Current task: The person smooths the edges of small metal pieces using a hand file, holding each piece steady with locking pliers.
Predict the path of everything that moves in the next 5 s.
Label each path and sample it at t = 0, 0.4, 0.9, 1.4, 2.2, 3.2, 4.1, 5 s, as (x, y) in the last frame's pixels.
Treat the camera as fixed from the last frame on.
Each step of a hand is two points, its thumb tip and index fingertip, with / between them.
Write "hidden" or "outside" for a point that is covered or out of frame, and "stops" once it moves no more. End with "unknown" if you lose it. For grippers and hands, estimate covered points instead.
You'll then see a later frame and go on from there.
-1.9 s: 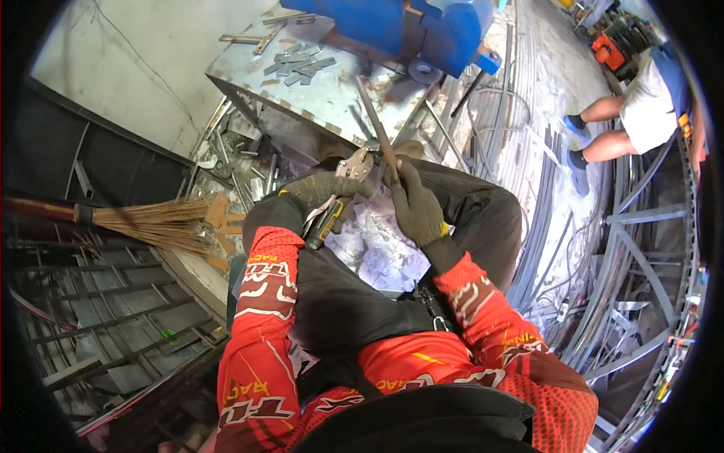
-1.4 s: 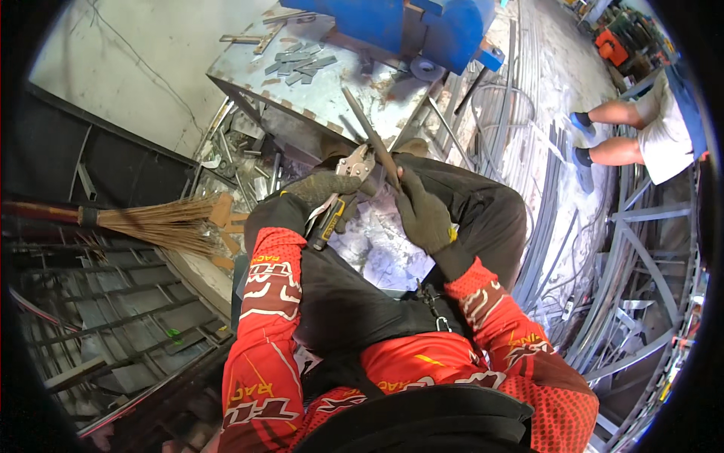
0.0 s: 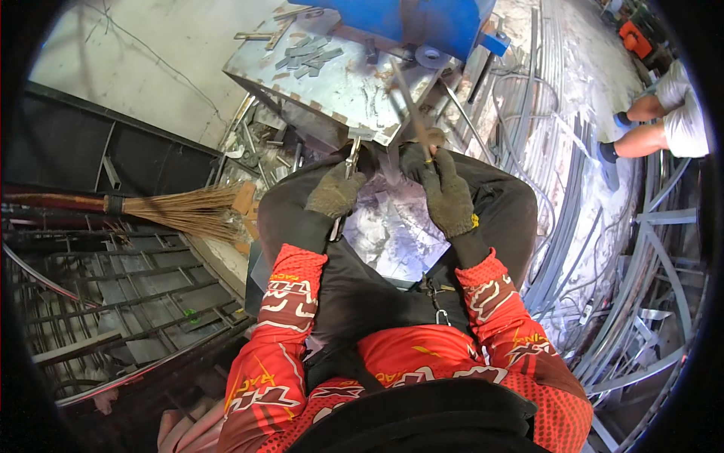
hand file with black and yellow handle: (419, 127) (388, 139) (391, 88) (377, 63) (374, 81) stops
locking pliers: (347, 181) (353, 179) (335, 135) (375, 72) (339, 57) (353, 45) (289, 72) (309, 67)
small flat metal piece: (361, 135) (366, 135) (317, 77) hidden hidden hidden hidden hidden
left hand: (363, 176)/(357, 179) (370, 177)/(363, 172) (350, 108)/(348, 123) (363, 70)/(339, 45) (337, 49)/(337, 49) (355, 44)/(343, 38) (271, 68)/(284, 60) (275, 73)/(316, 47)
right hand: (429, 170)/(436, 147) (409, 186)/(413, 159) (411, 120)/(418, 105) (389, 74)/(400, 77) (345, 75)/(361, 63) (369, 23)/(369, 12) (402, 67)/(398, 57) (380, 26)/(374, 21)

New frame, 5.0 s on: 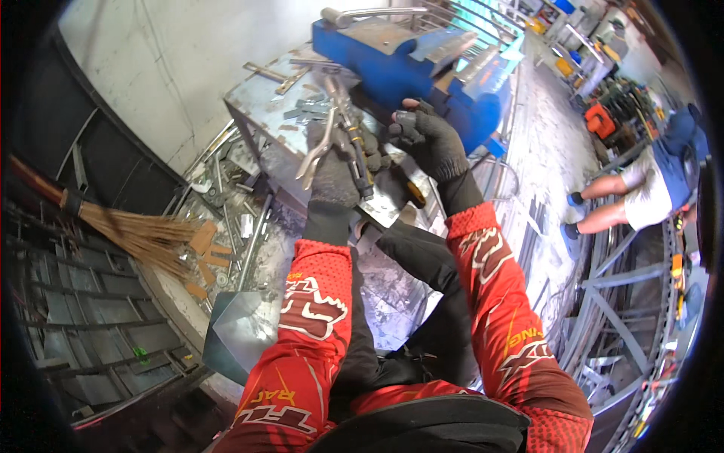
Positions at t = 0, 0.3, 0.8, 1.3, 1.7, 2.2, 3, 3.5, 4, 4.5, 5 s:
locking pliers: (343, 134) (389, 191) (431, 231) (432, 238) (430, 237) (427, 231) (394, 199) (385, 202) (389, 208) (347, 178) (342, 218)
small flat metal piece: (405, 117) (463, 145) (447, 163) (443, 171) (441, 170) (439, 166) (393, 146) (374, 159) (374, 150) (382, 140) (391, 207)
left hand: (305, 128)/(356, 117) (368, 179)/(408, 190) (429, 246)/(443, 247) (440, 244)/(444, 232) (440, 241)/(441, 232) (444, 242)/(438, 229) (416, 225)/(394, 187) (408, 221)/(393, 198) (414, 235)/(409, 224) (354, 207)/(351, 193) (330, 231)/(333, 219)
right hand: (415, 112)/(405, 103) (486, 147)/(463, 131) (469, 161)/(446, 148) (462, 167)/(438, 150) (462, 167)/(437, 151) (462, 163)/(438, 151) (379, 267)/(383, 232) (381, 247)/(393, 222) (387, 243)/(400, 225) (423, 221)/(425, 203) (405, 195)/(418, 179)

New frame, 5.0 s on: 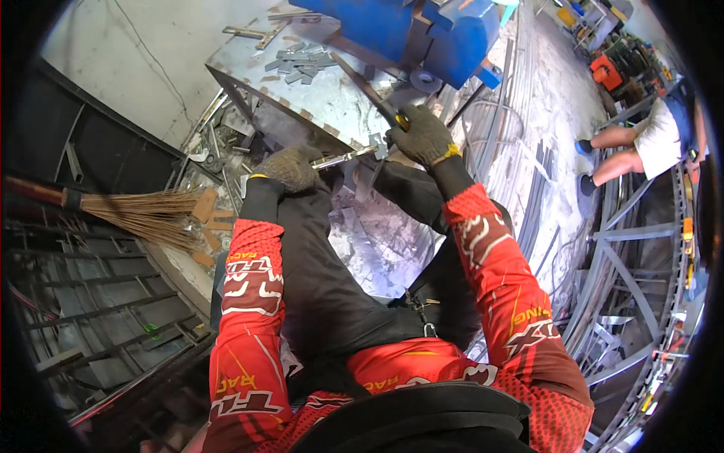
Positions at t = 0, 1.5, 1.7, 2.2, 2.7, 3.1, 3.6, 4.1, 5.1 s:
hand file with black and yellow handle: (378, 100) (387, 173) (408, 193) (379, 168) (369, 152) (397, 185) (405, 196) (394, 188) (373, 154)
locking pliers: (328, 162) (320, 175) (323, 173) (323, 176) (318, 173) (323, 171) (328, 172) (317, 174) (323, 172)
small flat metal piece: (378, 146) (369, 164) (371, 163) (371, 172) (369, 169) (372, 170) (377, 169) hidden hidden
left hand: (316, 176)/(320, 165) (303, 196)/(310, 183) (305, 196)/(313, 182) (304, 198)/(313, 181) (306, 198)/(317, 172) (306, 196)/(316, 169) (310, 192)/(319, 168) (307, 197)/(312, 168) (312, 198)/(314, 173)
right hand: (391, 132)/(405, 115) (412, 221)/(406, 188) (429, 253)/(431, 215) (413, 217)/(402, 180) (393, 193)/(387, 155) (418, 234)/(414, 196) (427, 246)/(424, 209) (410, 233)/(403, 199) (392, 201)/(384, 166)

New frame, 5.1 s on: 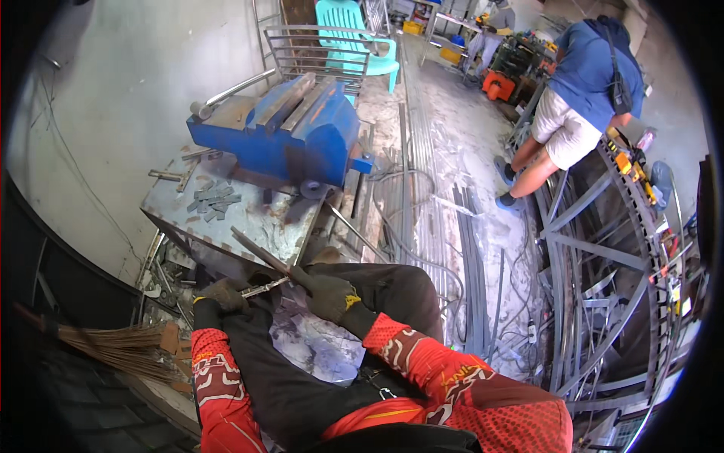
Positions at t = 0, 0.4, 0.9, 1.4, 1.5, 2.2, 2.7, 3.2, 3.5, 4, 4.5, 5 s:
hand file with black and yellow handle: (281, 267) (311, 290) (318, 300) (310, 265) (326, 288) (302, 275) (317, 284) (330, 289) (282, 261) (290, 267) (300, 272) (315, 282)
right hand: (315, 299)/(298, 272) (346, 322)/(329, 296) (355, 326)/(335, 298) (344, 305)/(329, 274) (354, 319)/(339, 289) (338, 300)/(316, 274) (357, 309)/(334, 283) (368, 311)/(343, 288) (316, 287)/(299, 260) (329, 297)/(308, 268) (337, 301)/(318, 274) (348, 312)/(331, 282)

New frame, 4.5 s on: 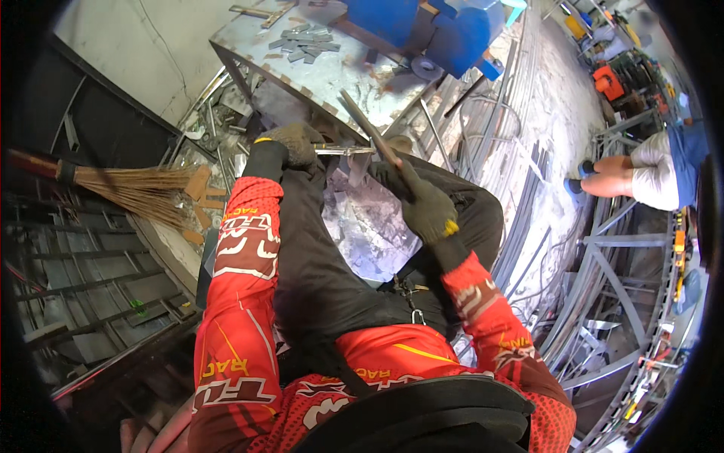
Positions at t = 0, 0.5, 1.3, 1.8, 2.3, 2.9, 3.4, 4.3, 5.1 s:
hand file with black and yellow handle: (385, 149) (395, 166) (374, 126) (377, 130) (410, 164) (393, 172) (369, 150) (367, 151) (353, 122)
locking pliers: (327, 149) (327, 151) (328, 150) (327, 150) (328, 140) (316, 140) stops
small flat metal piece: (376, 153) (376, 153) (377, 151) (376, 151) (375, 142) (363, 137) hidden hidden (354, 134)
left hand: (310, 172)/(323, 148) (309, 172)/(322, 150) (312, 173)/(324, 151) (313, 166)/(323, 146) (318, 148)/(309, 131) (299, 141)/(294, 130) (302, 136)/(298, 131) (295, 148)/(293, 138) (308, 154)/(296, 138)
right hand: (409, 196)/(404, 159) (414, 212)/(412, 173) (396, 172)/(390, 139) (402, 179)/(400, 144) (416, 208)/(429, 173) (404, 217)/(413, 184) (388, 193)/(390, 160) (380, 195)/(384, 163) (369, 167)/(371, 138)

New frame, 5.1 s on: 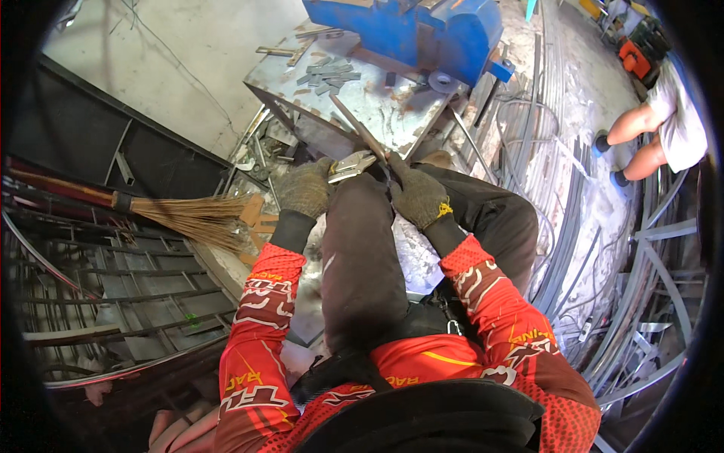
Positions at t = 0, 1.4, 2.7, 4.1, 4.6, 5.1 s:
hand file with black and yellow handle: (374, 146) (392, 159) (409, 187) (448, 156) (402, 170) (243, 263)
locking pliers: (340, 171) (347, 177) (347, 176) (360, 135) (328, 141) (310, 140)
small flat metal piece: (378, 157) (386, 166) (385, 169) (402, 90) (331, 79) (304, 78)
left hand: (338, 181)/(326, 167) (336, 196)/(342, 181) (331, 186)/(328, 181) (364, 163)/(354, 143) (349, 155)/(346, 146) (324, 160)/(327, 149)
right hand: (395, 187)/(393, 159) (416, 200)/(413, 170) (434, 225)/(428, 197) (450, 204)/(464, 178) (447, 283)/(408, 192) (443, 452)/(330, 374)

